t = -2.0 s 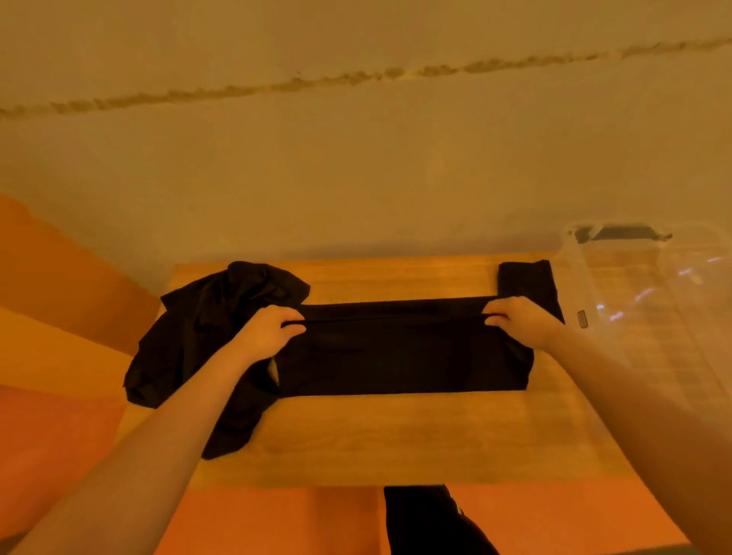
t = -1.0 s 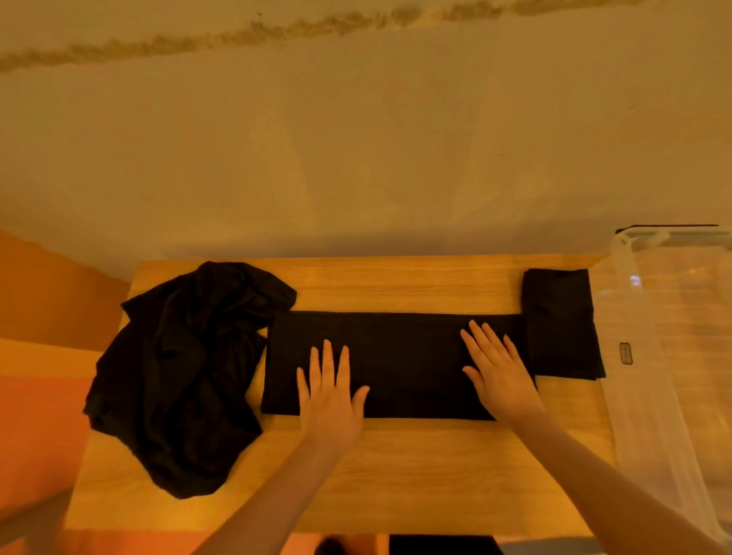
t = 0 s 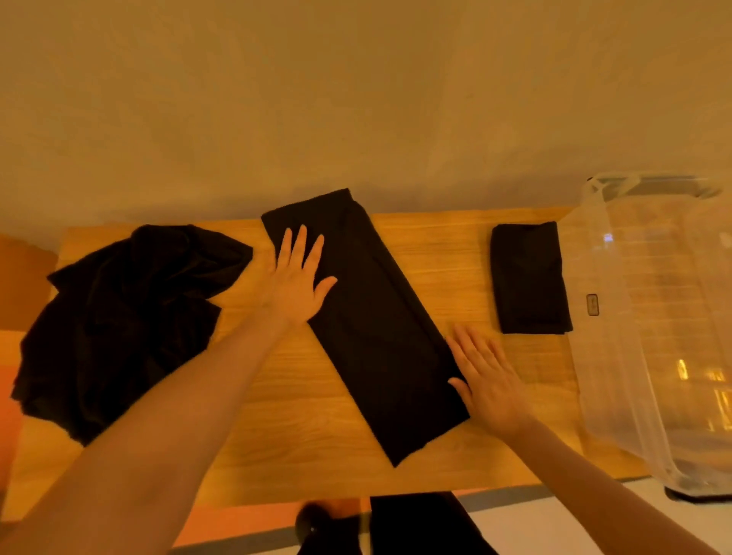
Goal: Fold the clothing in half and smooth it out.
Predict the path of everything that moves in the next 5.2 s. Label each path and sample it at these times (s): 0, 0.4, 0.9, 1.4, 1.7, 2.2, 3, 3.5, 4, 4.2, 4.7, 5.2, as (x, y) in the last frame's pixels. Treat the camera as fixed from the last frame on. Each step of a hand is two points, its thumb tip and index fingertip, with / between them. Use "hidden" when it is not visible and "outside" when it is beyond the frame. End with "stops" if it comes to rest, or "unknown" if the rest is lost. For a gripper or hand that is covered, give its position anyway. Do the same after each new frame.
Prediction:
folded black garment: (372, 324) (367, 327) (344, 356) (344, 359) (346, 352) (342, 345) (347, 353) (341, 341) (345, 343) (350, 349) (336, 431) (340, 374)
left hand: (332, 273)/(315, 232) (363, 328)/(345, 282) (334, 445)/(324, 397) (287, 277)/(272, 249) (293, 234)/(287, 221) (273, 225)/(273, 232) (324, 283)/(308, 251) (324, 310)/(306, 267) (345, 507)/(338, 445) (304, 510)/(337, 460) (300, 520)/(303, 529) (288, 314)/(300, 311)
right hand: (451, 365)/(454, 331) (440, 387)/(441, 345) (405, 431)/(409, 383) (365, 233)/(369, 209) (357, 216)/(361, 215) (346, 206)/(348, 206) (327, 264)/(336, 229) (356, 297)/(361, 256) (370, 491)/(380, 427) (392, 512)/(381, 444) (381, 511)/(371, 503) (375, 319)/(364, 325)

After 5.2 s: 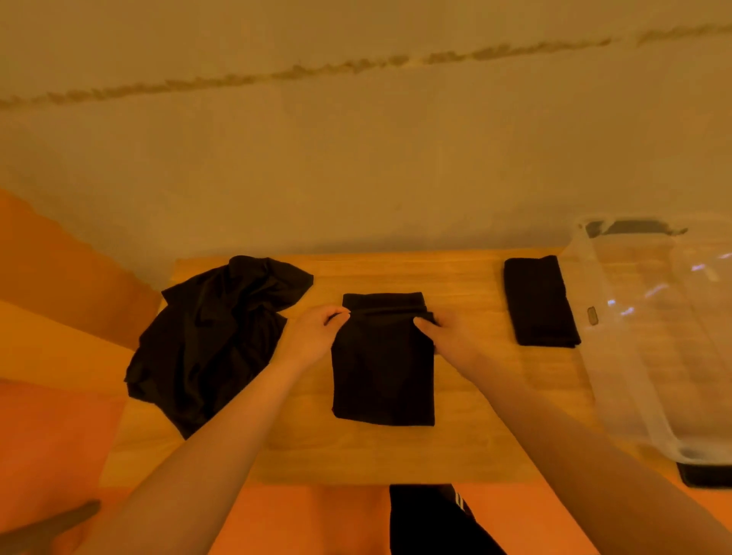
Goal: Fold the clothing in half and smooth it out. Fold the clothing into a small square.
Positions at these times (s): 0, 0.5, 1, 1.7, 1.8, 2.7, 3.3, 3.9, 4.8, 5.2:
folded black garment: (384, 360) (383, 354) (383, 351) (383, 349) (383, 349) (381, 345) (379, 343) (379, 345) (379, 349) (382, 360)
left hand: (345, 313)/(352, 314) (353, 301)/(350, 295) (350, 294)/(353, 293) (363, 291)/(368, 286) (360, 288)/(366, 279) (337, 287)/(338, 283) (336, 283)/(329, 279) (366, 400)/(357, 365) (345, 361)/(348, 362) (349, 356)/(345, 347)
right hand: (413, 315)/(404, 319) (419, 301)/(416, 303) (418, 295)/(421, 298) (371, 312)/(367, 278) (368, 310)/(364, 297) (402, 289)/(408, 295) (417, 286)/(420, 281) (394, 376)/(399, 355) (414, 361)/(408, 355) (410, 330)/(408, 330)

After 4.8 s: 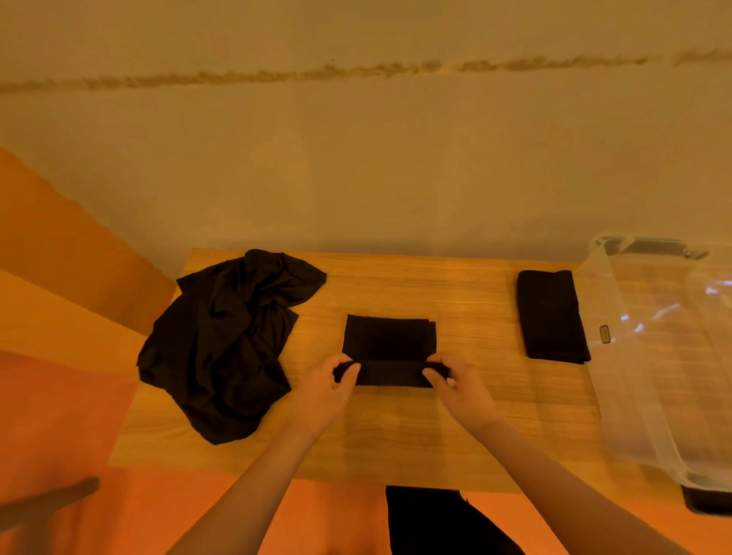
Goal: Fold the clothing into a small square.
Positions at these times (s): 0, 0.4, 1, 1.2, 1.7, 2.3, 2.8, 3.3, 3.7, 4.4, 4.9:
folded black garment: (390, 352) (391, 365) (387, 362) (389, 363) (384, 363) (392, 357) (401, 365) (417, 365) (444, 321) (511, 320) (535, 319)
left hand: (356, 362)/(360, 363) (360, 357)/(356, 348) (353, 335)/(343, 333) (348, 334)/(338, 335) (379, 366)/(364, 341) (374, 339)/(350, 326) (403, 331)/(388, 334) (431, 331)/(426, 322) (454, 292)/(457, 272) (538, 268)/(534, 266) (534, 275)/(529, 268)
right hand: (425, 367)/(419, 360) (422, 336)/(420, 336) (417, 336)/(422, 334) (421, 338)/(425, 339) (394, 349)/(400, 334) (407, 345)/(422, 327) (421, 352)/(433, 337) (439, 351)/(469, 323) (486, 315)/(451, 318) (565, 321)/(552, 314) (583, 328)/(575, 326)

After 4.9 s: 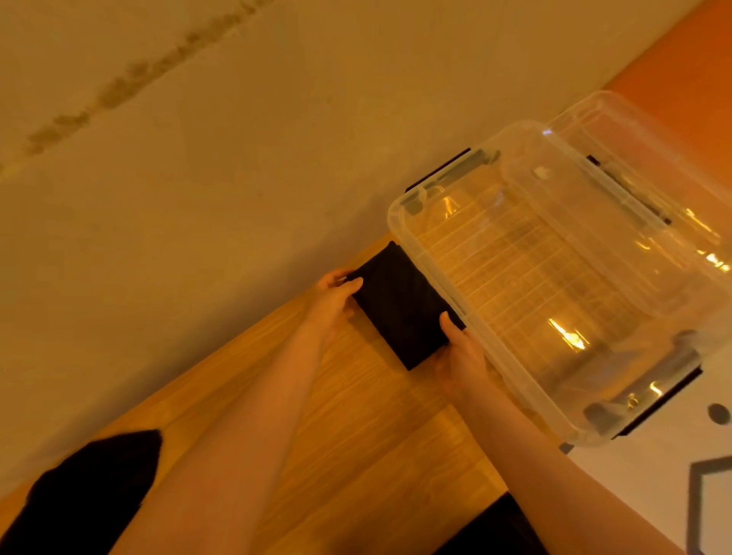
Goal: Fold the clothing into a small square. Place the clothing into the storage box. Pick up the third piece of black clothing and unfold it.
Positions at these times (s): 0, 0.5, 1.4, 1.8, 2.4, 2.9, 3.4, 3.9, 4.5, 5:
black sleeveless shirt: (86, 498) (86, 498) (86, 498) (86, 498) (86, 498) outside outside hidden hidden hidden
left hand: (363, 282)/(358, 271) (370, 299)/(355, 297) (399, 326)/(384, 282) (275, 396)/(248, 359) outside outside unknown
right hand: (435, 313)/(431, 307) (451, 319)/(464, 315) (408, 355)/(428, 314) (286, 389)/(306, 351) outside/(95, 551) outside unknown

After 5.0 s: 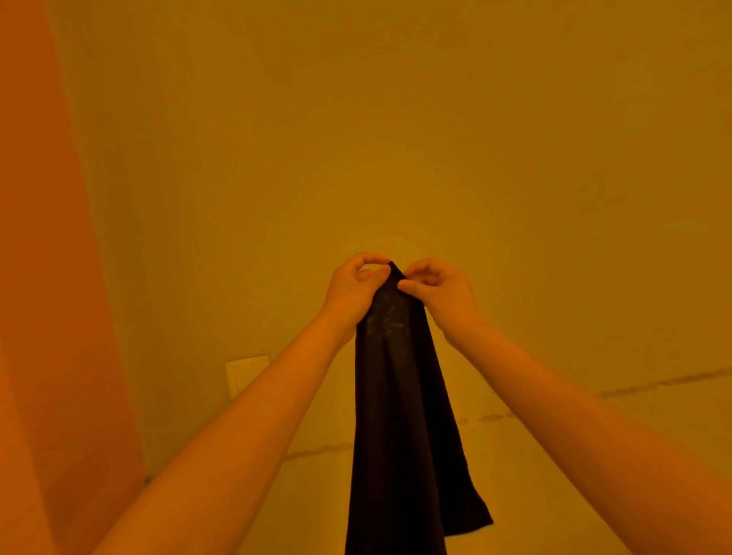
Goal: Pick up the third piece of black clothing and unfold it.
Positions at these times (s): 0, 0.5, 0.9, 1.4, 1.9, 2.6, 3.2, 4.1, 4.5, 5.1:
black sleeveless shirt: (403, 418) (401, 414) (394, 413) (392, 420) (428, 438) (425, 444) (429, 464) (400, 438) (393, 440) (403, 453)
left hand: (389, 267)/(391, 265) (378, 265)/(382, 270) (375, 265)/(378, 272) (380, 271)/(386, 275) (388, 289)/(394, 284) (351, 313)/(362, 320) (304, 343)/(299, 348) (281, 312)/(275, 308) (270, 303)/(262, 305) (268, 317)/(262, 324)
right hand: (396, 283)/(403, 274) (387, 281)/(388, 272) (379, 286)/(380, 278) (391, 290)/(391, 295) (389, 334)/(392, 332) (464, 372)/(459, 365) (542, 336)/(567, 339) (517, 290)/(523, 293) (517, 292)/(517, 284) (522, 305)/(541, 305)

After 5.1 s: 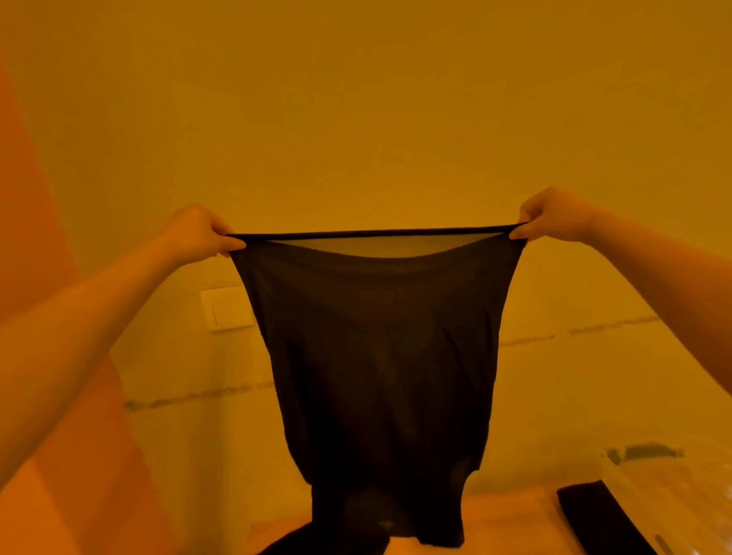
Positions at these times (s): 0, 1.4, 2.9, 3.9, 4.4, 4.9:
black sleeveless shirt: (383, 378) (422, 373) (459, 353) outside outside outside
left hand: (243, 240)/(236, 248) (268, 269)/(261, 271) (314, 277)/(318, 273) outside outside outside
right hand: (514, 236)/(535, 235) (541, 263)/(559, 259) (556, 247)/(551, 245) outside outside outside

